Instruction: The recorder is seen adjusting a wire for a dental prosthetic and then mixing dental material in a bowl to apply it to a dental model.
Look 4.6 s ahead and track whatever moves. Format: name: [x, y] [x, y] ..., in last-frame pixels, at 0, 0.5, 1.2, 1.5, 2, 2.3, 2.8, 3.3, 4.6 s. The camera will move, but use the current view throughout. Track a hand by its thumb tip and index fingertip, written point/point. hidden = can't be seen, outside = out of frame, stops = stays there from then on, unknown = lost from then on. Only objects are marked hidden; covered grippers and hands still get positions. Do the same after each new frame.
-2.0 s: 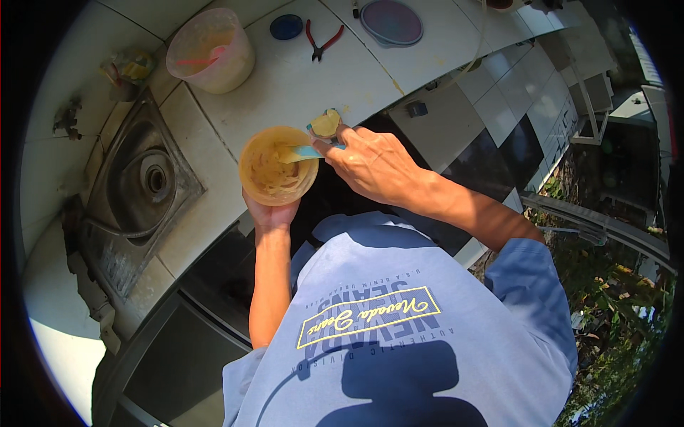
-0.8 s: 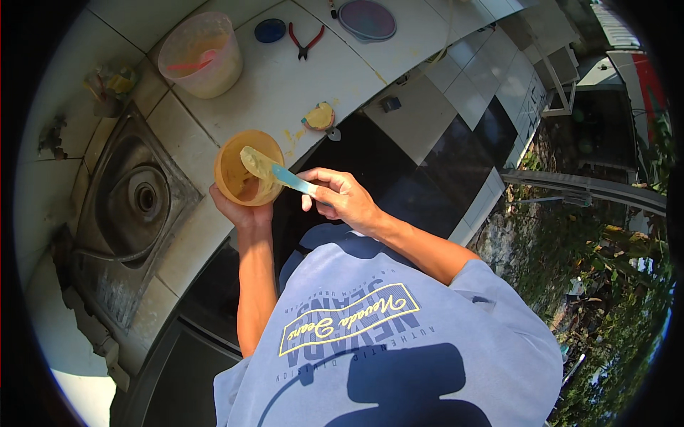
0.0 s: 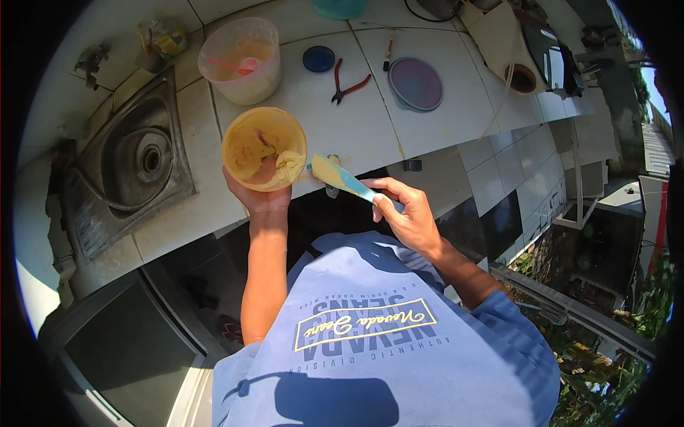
orange rubber mixing bowl: [264, 149] [302, 159] [299, 163] [306, 162] [307, 174] [314, 184] [318, 180] [289, 184] [259, 261]
light blue plastic spatula: [352, 184] [337, 156] [338, 161] [344, 170] [342, 181] [354, 190] [366, 205] [384, 202] [347, 148]
left hand: [229, 154]/[246, 130] [265, 169]/[279, 144] [267, 177]/[280, 148] [276, 177]/[285, 148] [271, 186]/[282, 157] [277, 195]/[287, 166] [284, 195]/[295, 171] [256, 207]/[259, 172] [239, 278]/[239, 257]
right hand: [371, 194]/[359, 179] [367, 158]/[351, 149] [359, 158]/[357, 159] [367, 161]/[360, 156] [376, 183]/[368, 178] [384, 183]/[373, 176] [388, 203]/[372, 208] [407, 206]/[393, 197] [365, 147]/[353, 142]

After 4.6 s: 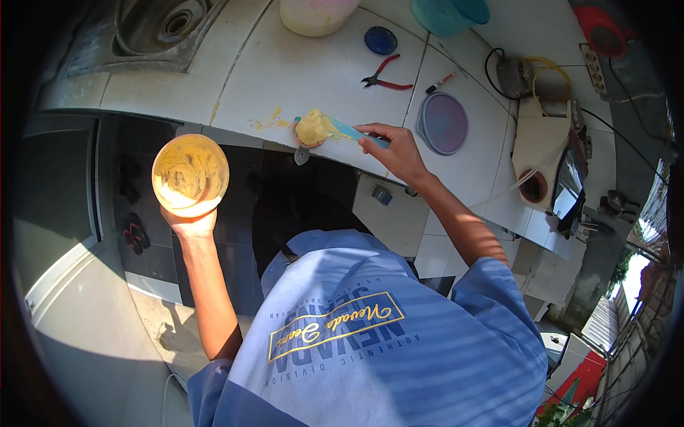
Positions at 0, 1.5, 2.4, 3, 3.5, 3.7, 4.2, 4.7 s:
orange rubber mixing bowl: [190, 175] [243, 180] [213, 212] [212, 215] hidden hidden hidden hidden
light blue plastic spatula: [345, 129] [310, 188] [347, 137] [338, 136] [331, 131] stops
left hand: [161, 178]/[176, 159] [211, 184]/[232, 160] [190, 216]/[209, 192] [190, 220]/[210, 197] unknown
right hand: [361, 140]/[354, 128] [336, 197]/[320, 185] [372, 146]/[359, 136] [361, 145]/[346, 134] [354, 139]/[339, 128] stops

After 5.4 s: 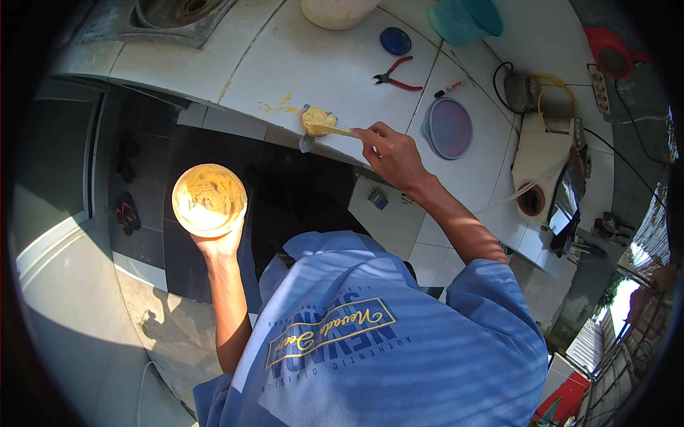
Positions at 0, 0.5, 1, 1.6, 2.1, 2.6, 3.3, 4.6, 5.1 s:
orange rubber mixing bowl: [210, 200] [208, 199] [270, 166] [266, 117] [294, 112] [269, 124] [231, 79] [328, 76] [411, 107]
light blue plastic spatula: [346, 132] [359, 127] [291, 119] [312, 135] [351, 98] [300, 127] [301, 129] [336, 140] [471, 167]
left hand: [187, 201]/[206, 182] [184, 201]/[206, 180] [220, 127]/[256, 118] [217, 111]/[250, 88] [231, 84]/[268, 63] [195, 93]/[253, 52] [165, 88]/[203, 49] [256, 61]/[287, 49] [369, 95]/[399, 98]
right hand: [368, 146]/[355, 133] [381, 141]/[372, 128] [336, 134]/[323, 108] [333, 161]/[322, 160] [366, 137]/[341, 95] [326, 144]/[327, 142] [327, 162]/[312, 135] [362, 147]/[340, 140] [484, 187]/[474, 175]

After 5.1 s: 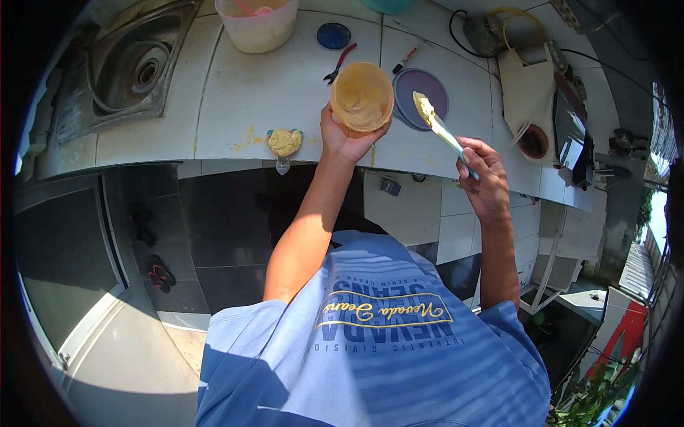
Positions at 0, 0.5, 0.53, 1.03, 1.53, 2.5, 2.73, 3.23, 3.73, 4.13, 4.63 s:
light blue plastic spatula: [444, 132] [425, 133] [421, 135] [379, 108] [329, 37] [376, 21] [380, 25] [373, 48] [364, 42] [350, 48] [305, 57]
dental impression tray with yellow paste: [284, 144] [284, 144] [284, 144] [281, 133] [225, 44] [235, 43] [232, 39] [230, 39] [213, 48] [206, 51] [207, 76]
left hand: [327, 99]/[358, 89] [297, 172]/[305, 178] [289, 171]/[295, 174] [272, 149]/[277, 158] [209, 78]/[222, 99] [207, 82]/[224, 105] [199, 79]/[217, 104] [193, 81]/[209, 103] [179, 88]/[195, 113] [172, 90]/[191, 114] [176, 108]/[194, 135]
right hand: [464, 149]/[451, 139] [450, 149]/[437, 141] [446, 149]/[433, 141] [403, 120]/[393, 114] [379, 62]/[372, 29] [426, 49]/[409, 8] [442, 50]/[425, 3] [434, 64]/[417, 13] [432, 55]/[409, 7] [422, 62]/[398, 12] [393, 68]/[334, 12]

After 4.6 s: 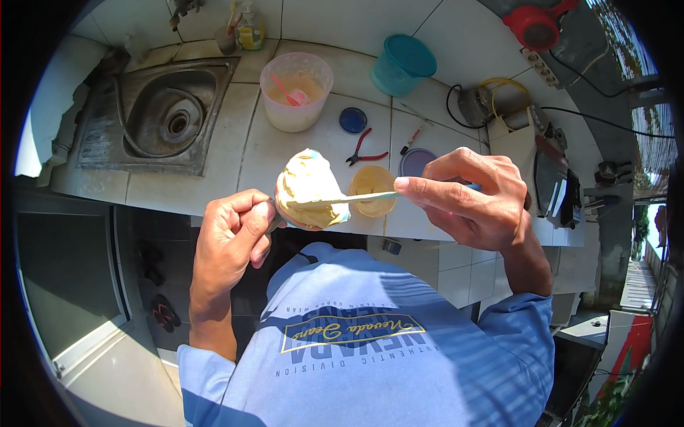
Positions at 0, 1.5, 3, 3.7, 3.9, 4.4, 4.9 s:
orange rubber mixing bowl: [373, 191] [373, 191] [373, 191] [375, 191] [354, 196] [359, 171] [310, 140]
light blue plastic spatula: [374, 195] [371, 200] [417, 191] [411, 168] [404, 147] [417, 155] [345, 200]
dental impression tray with yellow paste: [309, 193] [307, 226] [304, 216] [316, 218] stops
left hand: [269, 201]/[278, 221] [268, 230]/[278, 245] [307, 233]/[309, 237] [314, 177]/[334, 179] [327, 166]/[356, 170] [323, 138]/[357, 139] [278, 119]/[325, 107]
right hand: [417, 198]/[398, 183] [420, 197]/[396, 184] [420, 207]/[412, 216] [406, 183]/[396, 184] [413, 176]/[402, 172] [436, 185]/[437, 168] [371, 220]/[366, 205]

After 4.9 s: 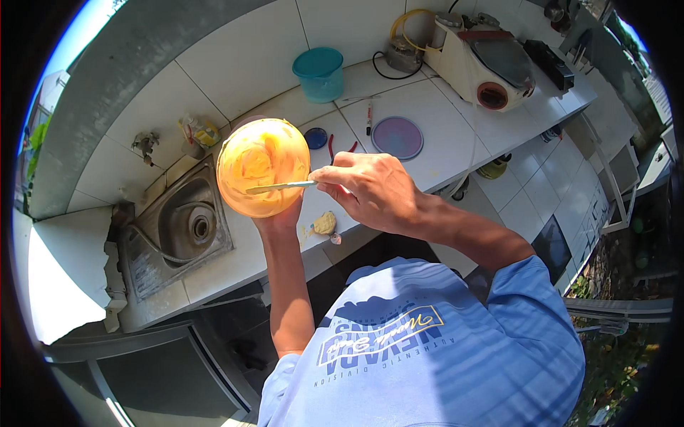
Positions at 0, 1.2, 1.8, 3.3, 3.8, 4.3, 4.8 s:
orange rubber mixing bowl: [263, 168] [249, 172] [240, 177] [212, 181] [240, 165] [268, 173] [257, 190]
light blue plastic spatula: [297, 185] [284, 167] [274, 186] [314, 199] [322, 197] [333, 155] [334, 204]
left hand: [236, 169]/[260, 142] [204, 177]/[227, 145] [196, 179]/[219, 151] [181, 190]/[199, 157] [210, 174]/[230, 143] [232, 174]/[240, 159] [220, 204]/[234, 180]
right hand: [327, 186]/[314, 178] [319, 174]/[293, 165] [309, 187]/[284, 177] [336, 213]/[314, 198] [339, 204]/[331, 192] [356, 156]/[342, 146] [352, 202]/[339, 207]

